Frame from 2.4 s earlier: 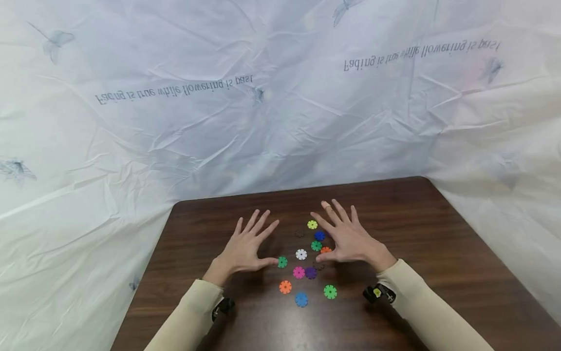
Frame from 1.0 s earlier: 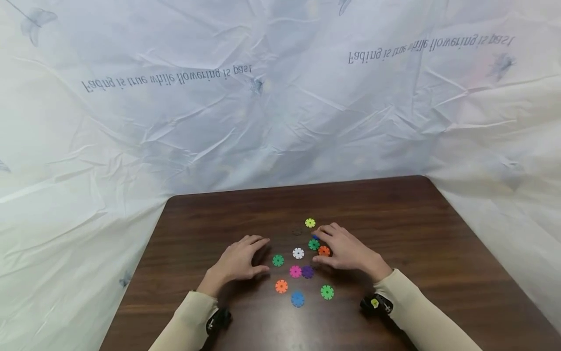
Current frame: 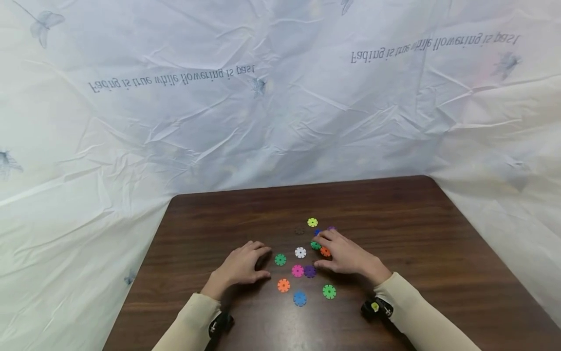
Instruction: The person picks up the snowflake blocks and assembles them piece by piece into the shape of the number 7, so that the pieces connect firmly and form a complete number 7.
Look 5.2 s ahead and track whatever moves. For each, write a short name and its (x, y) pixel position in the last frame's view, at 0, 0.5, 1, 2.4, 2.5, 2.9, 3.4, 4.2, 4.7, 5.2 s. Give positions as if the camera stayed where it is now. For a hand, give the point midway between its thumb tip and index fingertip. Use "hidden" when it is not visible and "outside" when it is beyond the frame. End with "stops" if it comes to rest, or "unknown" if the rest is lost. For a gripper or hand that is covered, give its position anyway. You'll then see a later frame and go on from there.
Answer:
green snowflake block: (280, 259) (280, 259) (280, 259) (280, 259) (280, 259) (280, 259) (280, 259) (281, 257) (285, 254) (289, 251)
brown snowflake block: (317, 261) (317, 261) (317, 261) (317, 261) (317, 261) (317, 261) (317, 261) (314, 258) (306, 251) (300, 250)
left hand: (272, 264) (272, 266) (271, 265) (272, 265) (272, 265) (276, 262) (284, 258) (284, 259) (287, 256) (291, 254)
right hand: (316, 255) (316, 257) (316, 260) (315, 262) (315, 263) (314, 264) (316, 263) (313, 262) (308, 255) (304, 249)

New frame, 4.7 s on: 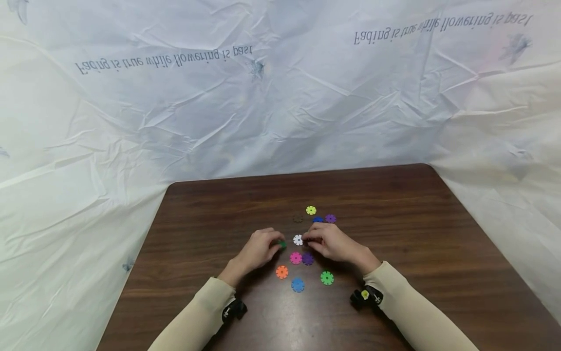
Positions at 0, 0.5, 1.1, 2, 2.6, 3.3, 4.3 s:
brown snowflake block: (305, 241) (299, 239) (298, 239) (296, 239) stops
left hand: (286, 246) (289, 244) (291, 245) stops
right hand: (307, 245) (303, 239) (301, 240) (301, 240) (301, 240) (298, 236) (298, 224)

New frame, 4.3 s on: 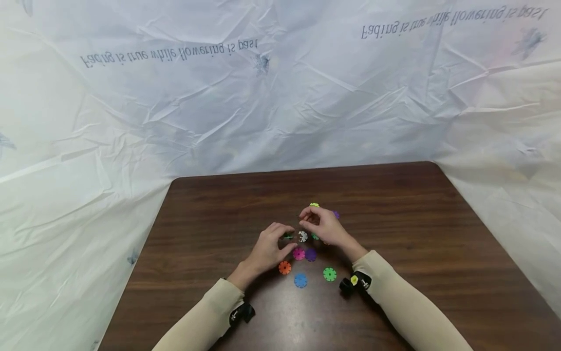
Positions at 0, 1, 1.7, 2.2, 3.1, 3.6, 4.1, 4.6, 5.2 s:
brown snowflake block: (301, 215) (301, 215) (301, 218) (299, 222) (297, 224) stops

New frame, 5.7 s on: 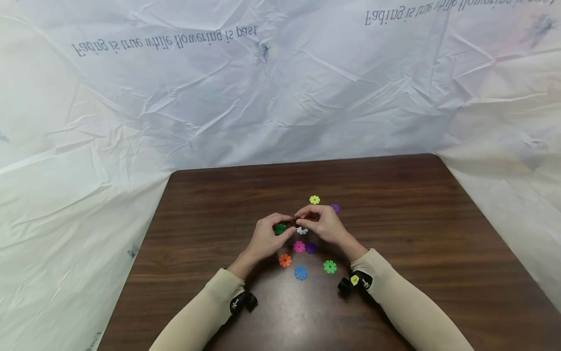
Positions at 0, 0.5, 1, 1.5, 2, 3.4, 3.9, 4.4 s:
green snowflake block: (315, 229) (315, 229) (315, 229) (315, 229) (316, 226) (312, 216) (307, 217) (304, 219)
right hand: (299, 221) (304, 219) (312, 224) (315, 228) (315, 229) (313, 216) (309, 216) (306, 218)

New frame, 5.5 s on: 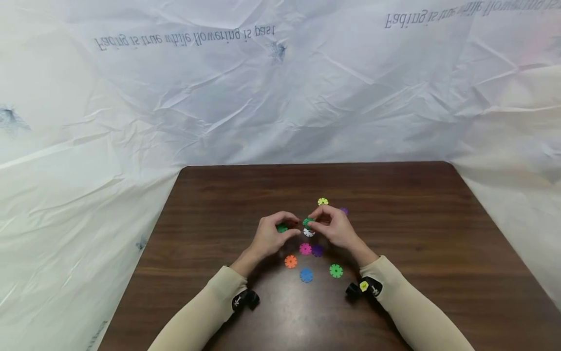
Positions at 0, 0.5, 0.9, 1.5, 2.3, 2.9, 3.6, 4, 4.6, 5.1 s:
right hand: (311, 223) (312, 224) (312, 223) (311, 224) (311, 222) (321, 225) (325, 260) (331, 272) (334, 275) (328, 265)

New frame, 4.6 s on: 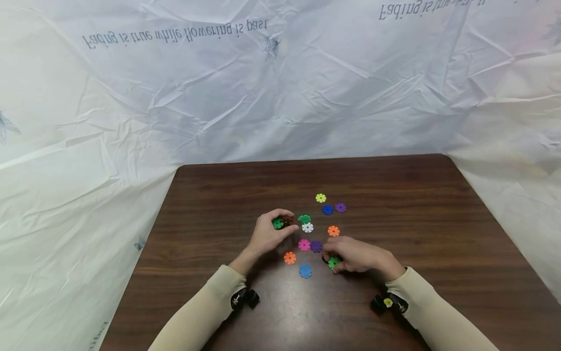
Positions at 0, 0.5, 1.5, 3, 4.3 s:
light green snowflake block: (334, 263) (329, 258) (321, 224) (316, 222) (315, 223)
right hand: (332, 271) (326, 262) (321, 221) (318, 221) (317, 221)

